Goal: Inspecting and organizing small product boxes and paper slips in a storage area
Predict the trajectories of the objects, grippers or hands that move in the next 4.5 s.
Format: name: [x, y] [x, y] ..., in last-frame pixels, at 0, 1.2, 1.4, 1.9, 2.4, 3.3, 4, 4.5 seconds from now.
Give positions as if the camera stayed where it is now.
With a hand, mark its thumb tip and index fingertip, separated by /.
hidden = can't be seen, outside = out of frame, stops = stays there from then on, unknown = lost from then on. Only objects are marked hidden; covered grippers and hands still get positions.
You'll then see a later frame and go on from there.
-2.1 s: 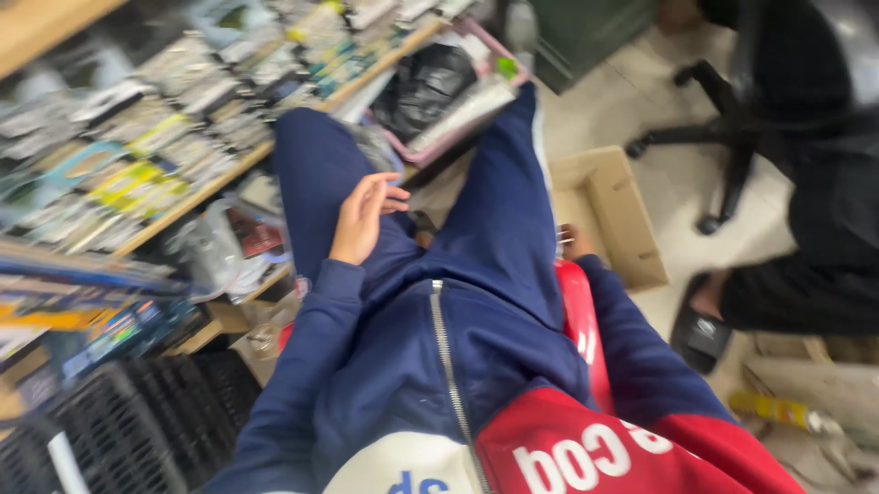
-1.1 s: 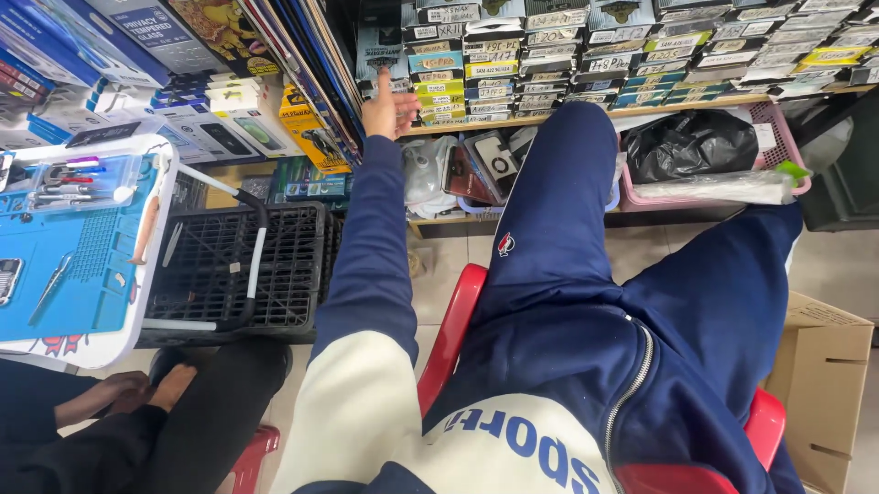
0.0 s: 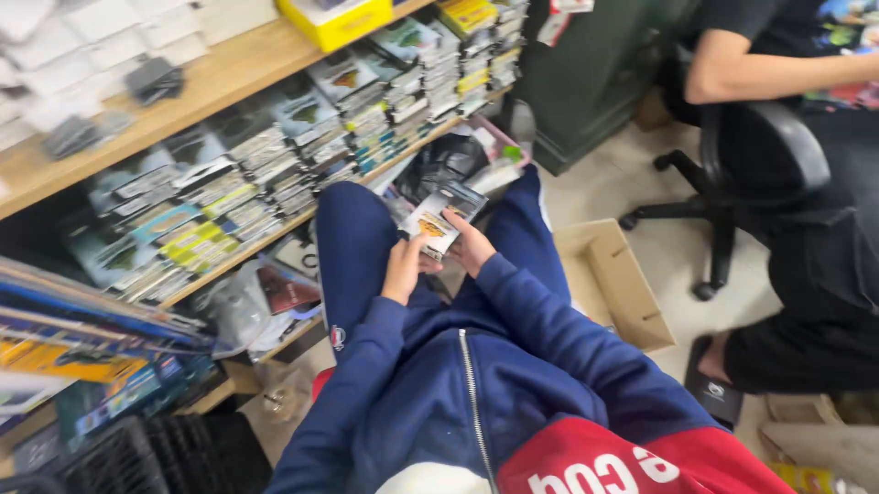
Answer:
screen protector box: [442, 220] [451, 214] [455, 214] [460, 209] [444, 207] [588, 198] [571, 309] hidden
stack of white paper sleeves: hidden hidden hidden hidden hidden [408, 230] [430, 258] [429, 254]
left hand: [426, 231]/[428, 237] [422, 245]/[432, 244] [420, 246]/[432, 244] [429, 249]/[401, 232] [418, 227]/[428, 220] [394, 216]/[401, 215] [432, 233]/[434, 240] [434, 225]/[430, 228]
right hand: [440, 211]/[439, 219] [444, 206]/[447, 215] [448, 205]/[450, 214] [460, 197]/[463, 198] [444, 214]/[449, 202] [593, 190]/[584, 194] [573, 299]/[568, 308] [557, 304]/[574, 313]

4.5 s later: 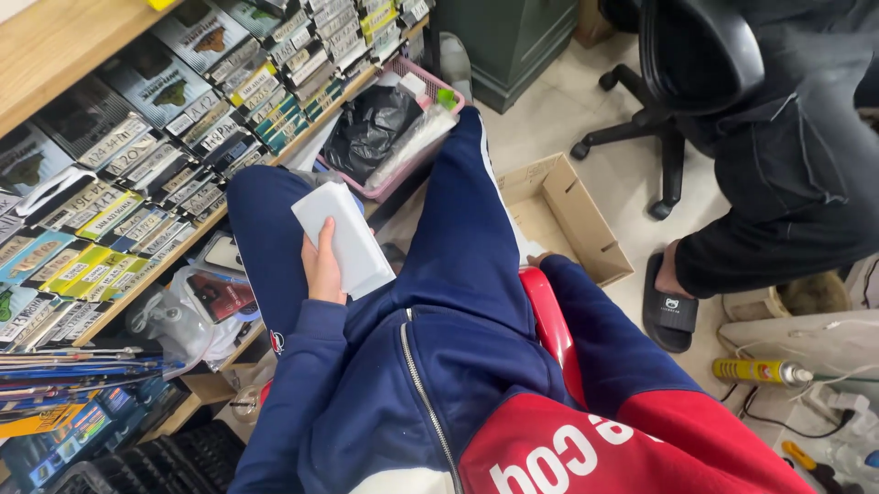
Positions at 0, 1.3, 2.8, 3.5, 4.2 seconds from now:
stack of white paper sleeves: [345, 240] [367, 243] [353, 243] [377, 287] [384, 286]
single white paper sleeve: hidden [369, 242] [400, 197] [386, 233] [381, 238]
left hand: [342, 206]/[341, 209] [340, 213]/[344, 206] [341, 223]/[306, 211] [375, 229]/[377, 228] [380, 232]/[376, 237]
right hand: [516, 248]/[535, 253] [364, 214]/[375, 213] [417, 164]/[415, 156] [398, 179]/[397, 189] [389, 166]/[390, 181]

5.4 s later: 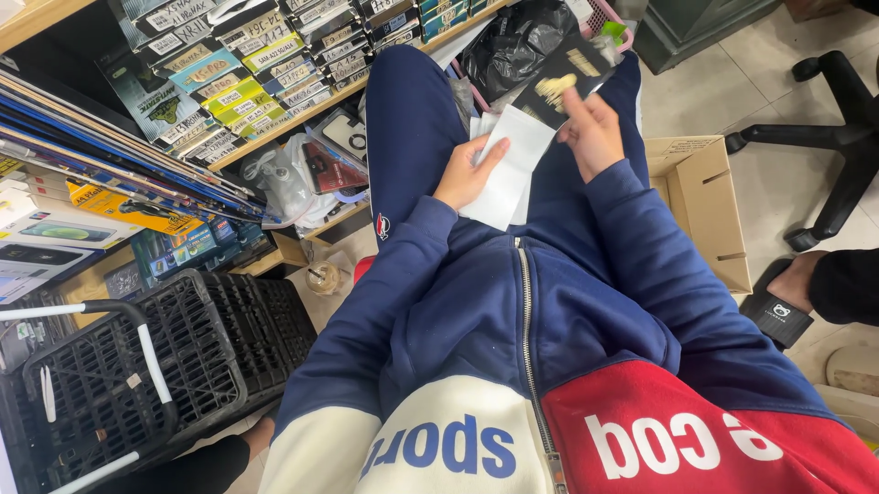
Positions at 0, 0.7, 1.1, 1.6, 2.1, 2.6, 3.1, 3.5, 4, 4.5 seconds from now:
stack of white paper sleeves: [516, 206] [517, 205] [514, 196] [516, 204] [516, 203] [516, 201] [516, 198] [517, 197] [514, 186] [513, 186]
single white paper sleeve: [505, 166] [499, 175] [490, 174] [495, 179] [496, 180] [494, 180] [491, 177] [492, 177] [486, 170] [486, 170]
black screen protector with gold logo: [563, 82] [543, 101] [532, 93] [540, 108] [540, 109] [540, 105] [535, 102] [535, 102] [515, 87] [513, 85]
left hand: [506, 143]/[515, 146] [503, 140]/[512, 142] [498, 129]/[502, 143] [501, 140]/[510, 142] [499, 140]/[508, 137] [503, 134]/[506, 149] [492, 135]/[501, 135] [492, 134]/[501, 131] [486, 123]/[492, 127] [485, 123]/[490, 126]
right hand: [566, 89]/[575, 115] [550, 104]/[569, 82] [509, 145]/[491, 125] [546, 104]/[554, 70] [562, 96]/[573, 62] [519, 128]/[512, 98] [512, 144]/[495, 116] [560, 96]/[578, 58] [522, 125]/[511, 97] [534, 115]/[514, 106]

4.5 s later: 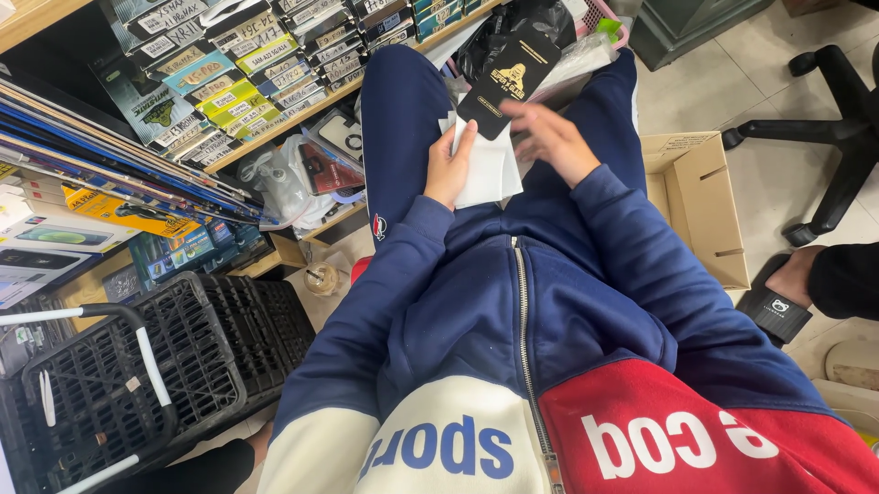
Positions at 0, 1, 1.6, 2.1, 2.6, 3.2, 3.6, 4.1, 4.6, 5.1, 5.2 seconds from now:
black screen protector with gold logo: [508, 82] [535, 105] [534, 105] [528, 97] [518, 92] [520, 91] [515, 87] [515, 85] [529, 100] stops
left hand: [480, 121]/[486, 124] [492, 137]/[501, 131] [491, 136]/[498, 131] [486, 132]/[495, 128] [485, 122]/[490, 138] [487, 122]/[493, 129] [477, 126]/[487, 129] [477, 126]/[488, 126] [488, 133]/[497, 131] stops
right hand: [529, 113]/[509, 104] [536, 107]/[548, 67] [553, 96]/[561, 59] [532, 106]/[526, 77] [517, 126]/[512, 93] [555, 92]/[551, 64] [529, 118]/[513, 95] [518, 128]/[492, 132] [542, 100]/[547, 64] [561, 89]/[577, 54] [558, 92]/[577, 54]

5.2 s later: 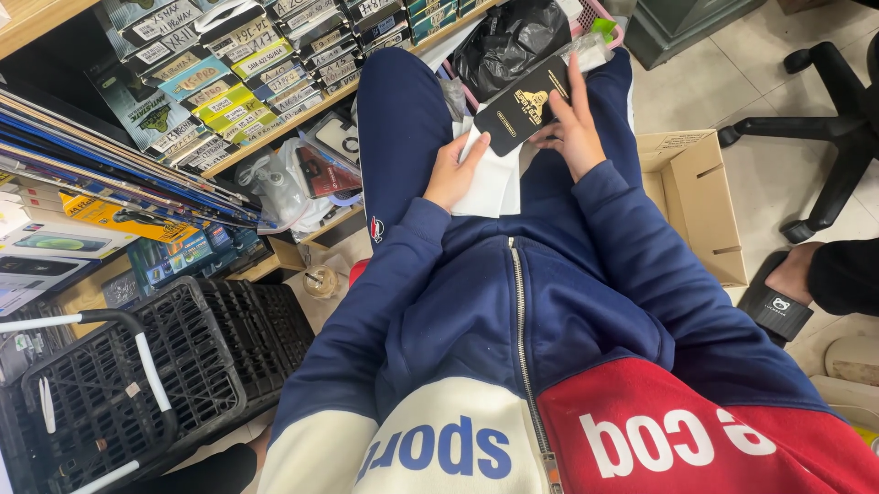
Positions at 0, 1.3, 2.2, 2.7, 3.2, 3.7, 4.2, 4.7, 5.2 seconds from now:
black screen protector with gold logo: [527, 104] [530, 104] [529, 105] [530, 104] [513, 90] [518, 96] [511, 86] [525, 105] [530, 112]
left hand: [487, 138]/[494, 132] [493, 132]/[497, 147] [487, 138]/[495, 133] [491, 132]/[496, 144] [476, 131]/[484, 132] [479, 132]/[488, 129] [477, 130]/[483, 139] [492, 133]/[493, 149] [497, 135]/[494, 157]
right hand: [553, 93]/[571, 54] [505, 132]/[493, 108] [557, 90]/[564, 56] [503, 137]/[487, 119] [500, 150]/[480, 127] [554, 92]/[565, 55] [499, 141]/[482, 141] [522, 106]/[520, 85] [557, 93]/[574, 57]

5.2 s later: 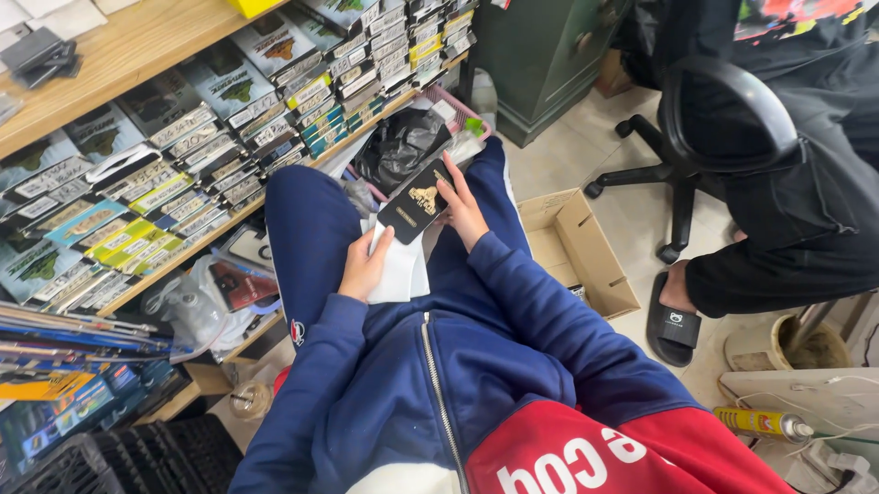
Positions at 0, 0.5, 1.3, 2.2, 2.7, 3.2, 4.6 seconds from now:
black screen protector with gold logo: [419, 200] [419, 197] [417, 196] [413, 196] [409, 192] [400, 186] [413, 193]
left hand: [395, 224]/[397, 242] [391, 225]/[396, 243] [390, 221]/[394, 241] [387, 221]/[392, 240] [385, 219]/[391, 233] [379, 223]/[386, 228] [385, 225]/[394, 222]
right hand: [438, 183]/[445, 154] [401, 216]/[387, 202] [422, 194]/[416, 171] [432, 187]/[438, 155] [408, 206]/[394, 193] [396, 230]/[378, 214] [425, 190]/[432, 154]

